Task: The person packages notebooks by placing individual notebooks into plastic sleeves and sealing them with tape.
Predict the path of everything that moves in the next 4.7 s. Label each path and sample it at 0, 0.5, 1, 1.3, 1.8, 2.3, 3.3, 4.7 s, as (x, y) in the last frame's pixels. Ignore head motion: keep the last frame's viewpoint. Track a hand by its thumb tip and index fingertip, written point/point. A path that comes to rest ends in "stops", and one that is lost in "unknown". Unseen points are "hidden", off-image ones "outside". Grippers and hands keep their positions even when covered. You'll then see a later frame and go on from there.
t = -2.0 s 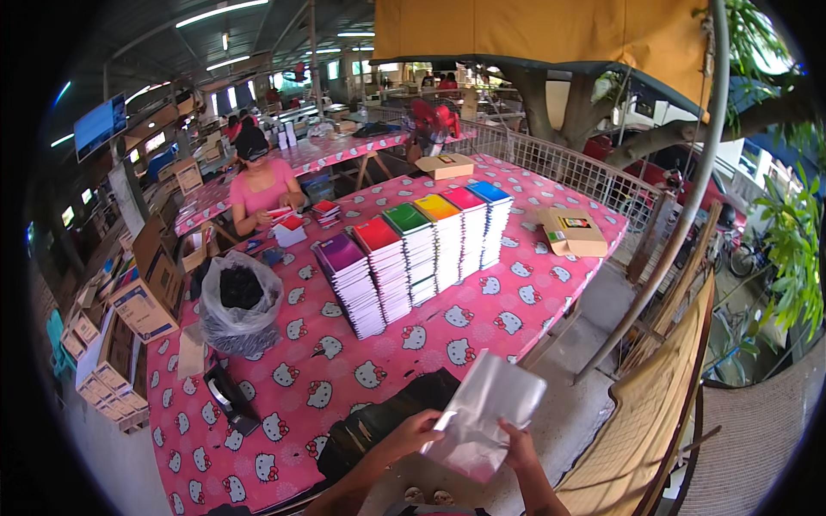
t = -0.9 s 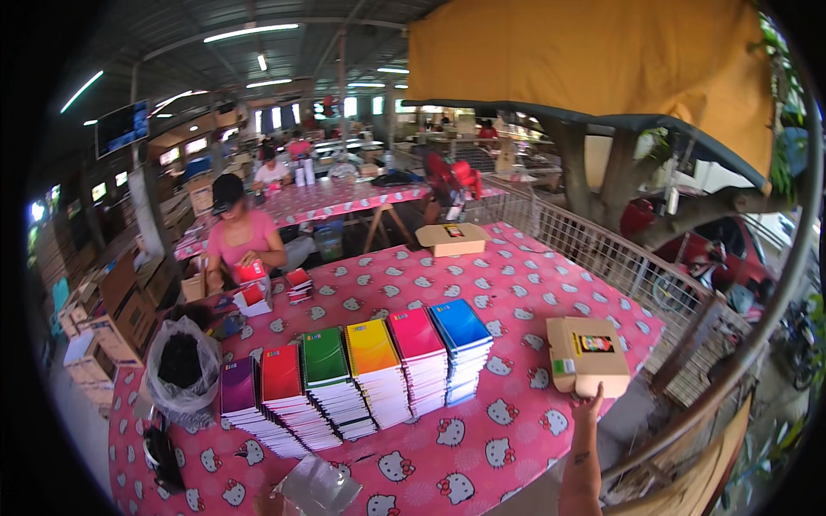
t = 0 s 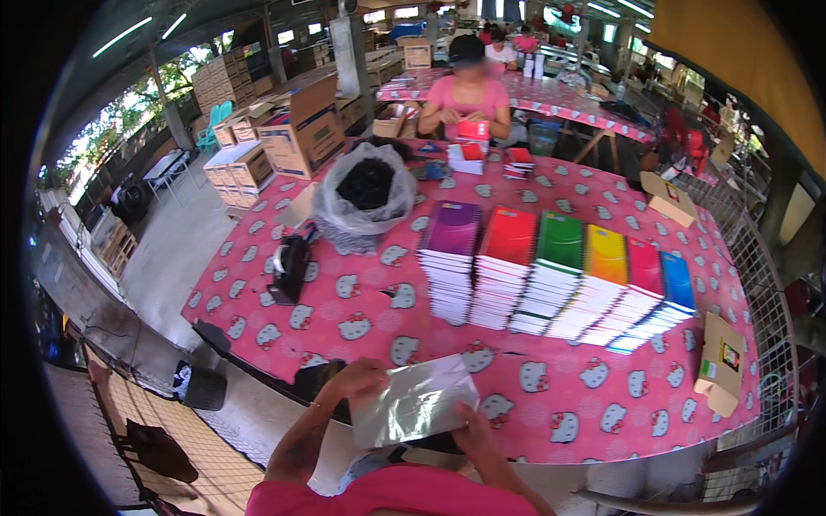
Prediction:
stack of clear plastic sheets: (413, 401) (363, 355) (357, 364) (347, 348) (359, 343) (357, 345) (358, 349) (307, 332)
left hand: (383, 375)/(384, 379) (362, 392)/(372, 373) (358, 361)/(368, 346) (349, 288)/(354, 278) (370, 381)/(372, 365) (375, 406)/(383, 392) (380, 385)/(381, 379) (270, 207)/(269, 189)
right hand: (460, 403)/(454, 394) (414, 383)/(407, 372) (398, 397)/(410, 390) (400, 403)/(407, 397) (393, 412)/(402, 402) (389, 410)/(395, 402) (398, 408)/(399, 404) (346, 342)/(363, 321)

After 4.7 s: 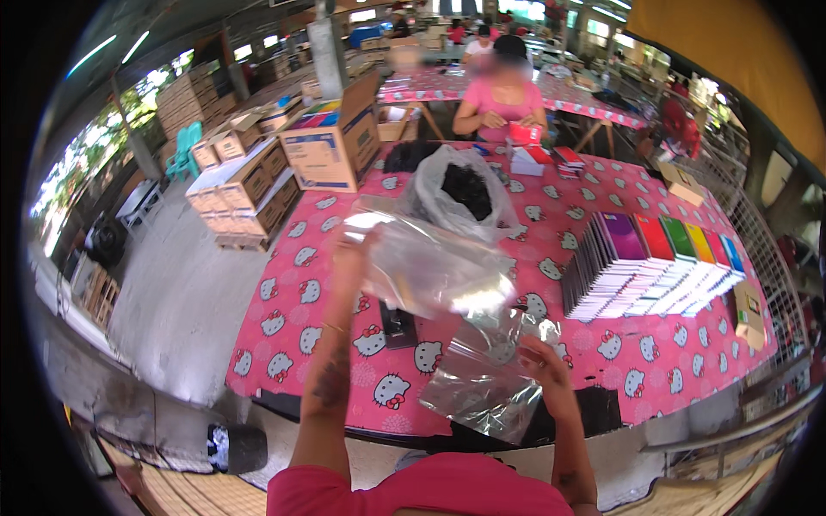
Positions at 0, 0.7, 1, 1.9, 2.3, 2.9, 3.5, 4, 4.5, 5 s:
loose clear plastic sheet: (429, 268) (362, 245) stops
black tape dispenser: (398, 322) (398, 322) (393, 295) stops
blue spiral notebook: (732, 254) (732, 254) (732, 254) (752, 260) (710, 360) (710, 360) (710, 360) (710, 360) hidden hidden
pink spiral notebook: (716, 248) (716, 248) (716, 248) (708, 238) (653, 376) (635, 374) (635, 374) (635, 374) hidden hidden
yellow spiral notebook: (700, 243) (700, 243) (700, 243) (700, 243) (700, 243) (660, 361) (664, 351) stops
red spiral notebook: (654, 237) (654, 237) (654, 237) (654, 237) (654, 237) (654, 237) (654, 237) (679, 239) (655, 370) (666, 374)
left hand: (375, 232)/(361, 207) (400, 328)/(364, 307) (406, 331)/(378, 318) (701, 263)/(707, 247) (669, 343)/(664, 339) (697, 271)/(704, 247) (652, 371)/(651, 348) (664, 259)/(677, 242) (665, 340)/(645, 345) (690, 255)/(697, 248)
right hand: (528, 368)/(530, 340) (512, 381)/(538, 354) (505, 377)/(534, 345) (728, 292)/(731, 282) (670, 357)/(672, 347) (643, 388)/(642, 379) (688, 282)/(695, 264) (688, 320)/(694, 312) (654, 357)/(654, 350) (719, 271)/(721, 258)

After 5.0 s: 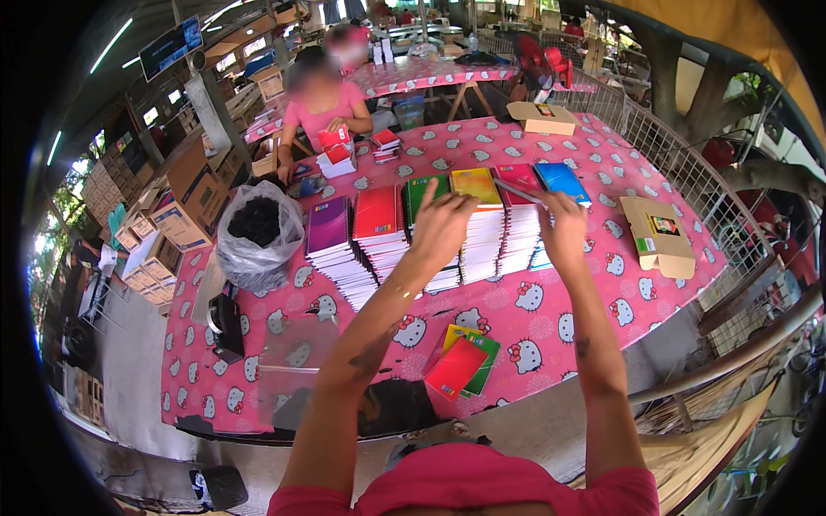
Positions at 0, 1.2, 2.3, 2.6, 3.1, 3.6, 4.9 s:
bundle of assorted spiral notebooks: hidden (469, 372) (373, 386) (381, 388) (385, 384) (357, 380) (284, 359)
left hand: (462, 210)/(473, 197) (482, 332)/(454, 339) (365, 408)/(360, 386) (396, 407)/(379, 365) (382, 406)/(378, 361) (363, 403)/(358, 362) (286, 376)/(271, 340)
right hand: (544, 213)/(540, 196) (506, 345)/(494, 336) (400, 360)/(395, 358) (381, 407)/(416, 361) (386, 405)/(407, 372) (361, 395)/(376, 363) (303, 379)/(304, 346)

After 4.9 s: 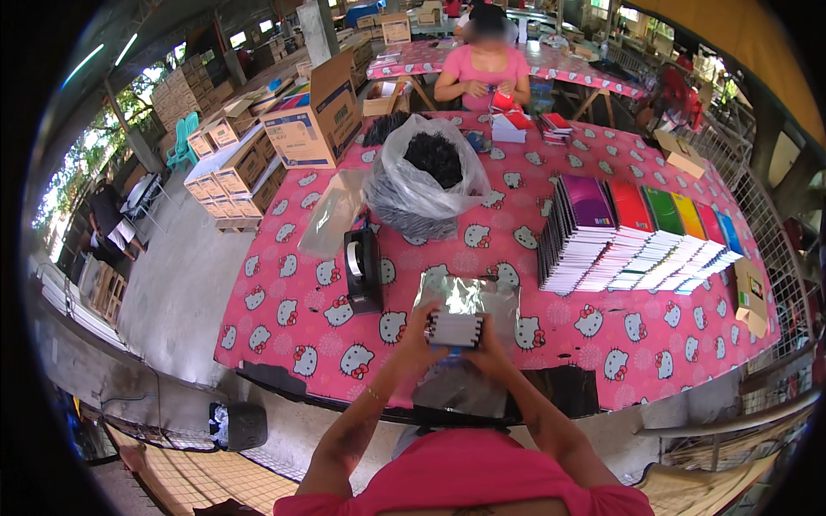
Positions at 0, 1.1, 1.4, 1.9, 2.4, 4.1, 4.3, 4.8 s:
bundle of assorted spiral notebooks: (456, 330) (472, 337) (466, 333) (462, 327) stops
left hand: (447, 350)/(436, 304) (460, 321)/(439, 331) (456, 318)/(432, 334) (417, 320)/(430, 331) (419, 365)/(419, 355) (483, 301)/(486, 294) (469, 290)/(470, 281) (467, 293)/(476, 284)
right hand: (459, 354)/(469, 317) (492, 369)/(498, 317) (496, 357)/(503, 315) (497, 343)/(494, 338) (497, 366)/(499, 358) (446, 366)/(449, 342) stops

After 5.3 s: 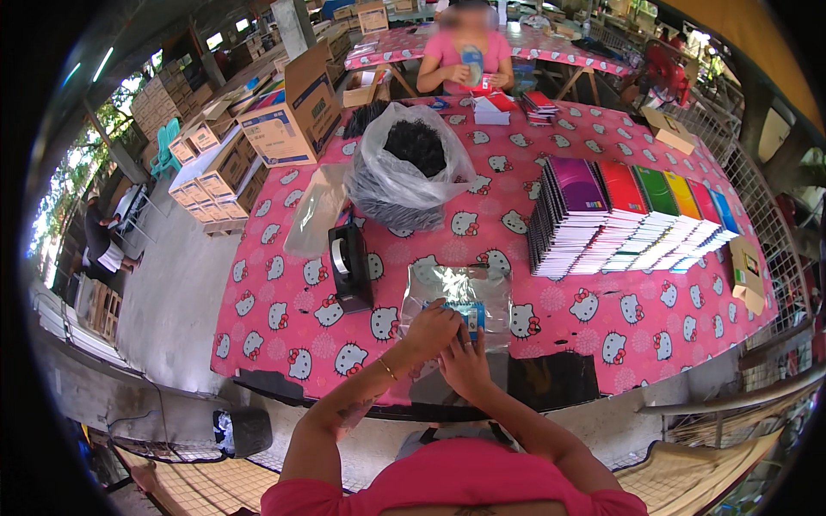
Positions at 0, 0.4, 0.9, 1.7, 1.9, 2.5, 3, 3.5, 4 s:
left hand: (451, 330)/(454, 321) (450, 333)/(450, 321) (416, 309)/(422, 296) (390, 325)/(381, 309) (431, 327)/(430, 313) (446, 326)/(452, 316) (441, 335)/(447, 326) (450, 347)/(450, 327) (447, 353)/(449, 326)
right hand: (443, 360)/(440, 336) (453, 347)/(462, 312) (461, 344)/(461, 330) (462, 346)/(462, 329) (464, 345)/(466, 330) (460, 333)/(467, 324) (433, 363)/(441, 339) (450, 348)/(448, 308) (459, 345)/(451, 310)

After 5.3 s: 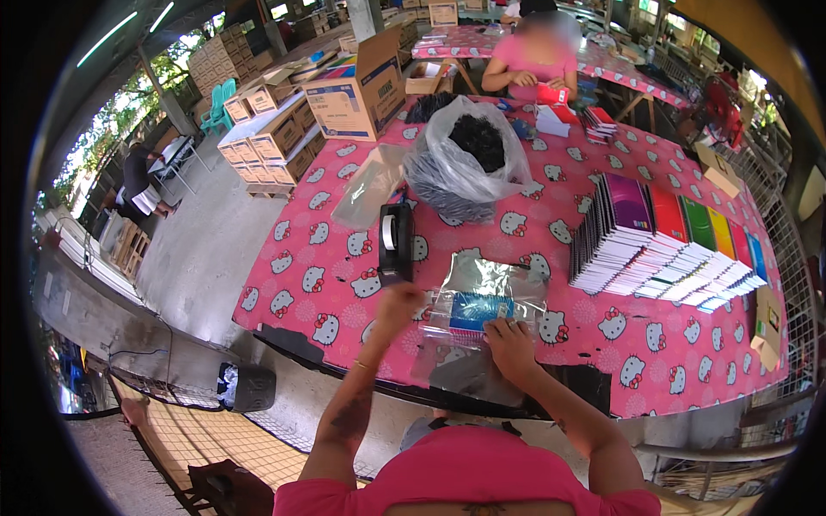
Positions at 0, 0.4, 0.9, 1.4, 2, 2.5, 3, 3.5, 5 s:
clear plastic wrapping sheet: (481, 311) (485, 307) (496, 312) (488, 306) (492, 323) (485, 323) (479, 328) (485, 318) (479, 320)
bundle of assorted spiral notebooks: (480, 312) (482, 310) (489, 315) (483, 307) (482, 330) (474, 328) (470, 332) (482, 322) (478, 326)
left hand: (423, 298)/(419, 296) (469, 323)/(450, 318) (462, 326)/(464, 306) (471, 336)/(466, 297) (385, 278)/(390, 280) (427, 299)/(438, 291) (446, 306)/(456, 298) (469, 303)/(477, 296) (471, 307)/(473, 288)
right hand: (489, 341)/(489, 327) (482, 343)/(486, 323) (496, 268)/(491, 286) (488, 333)/(499, 293) (462, 328)/(464, 309) (455, 328)/(463, 306) (456, 327)/(462, 307) (503, 333)/(516, 305) (487, 323)/(485, 276)

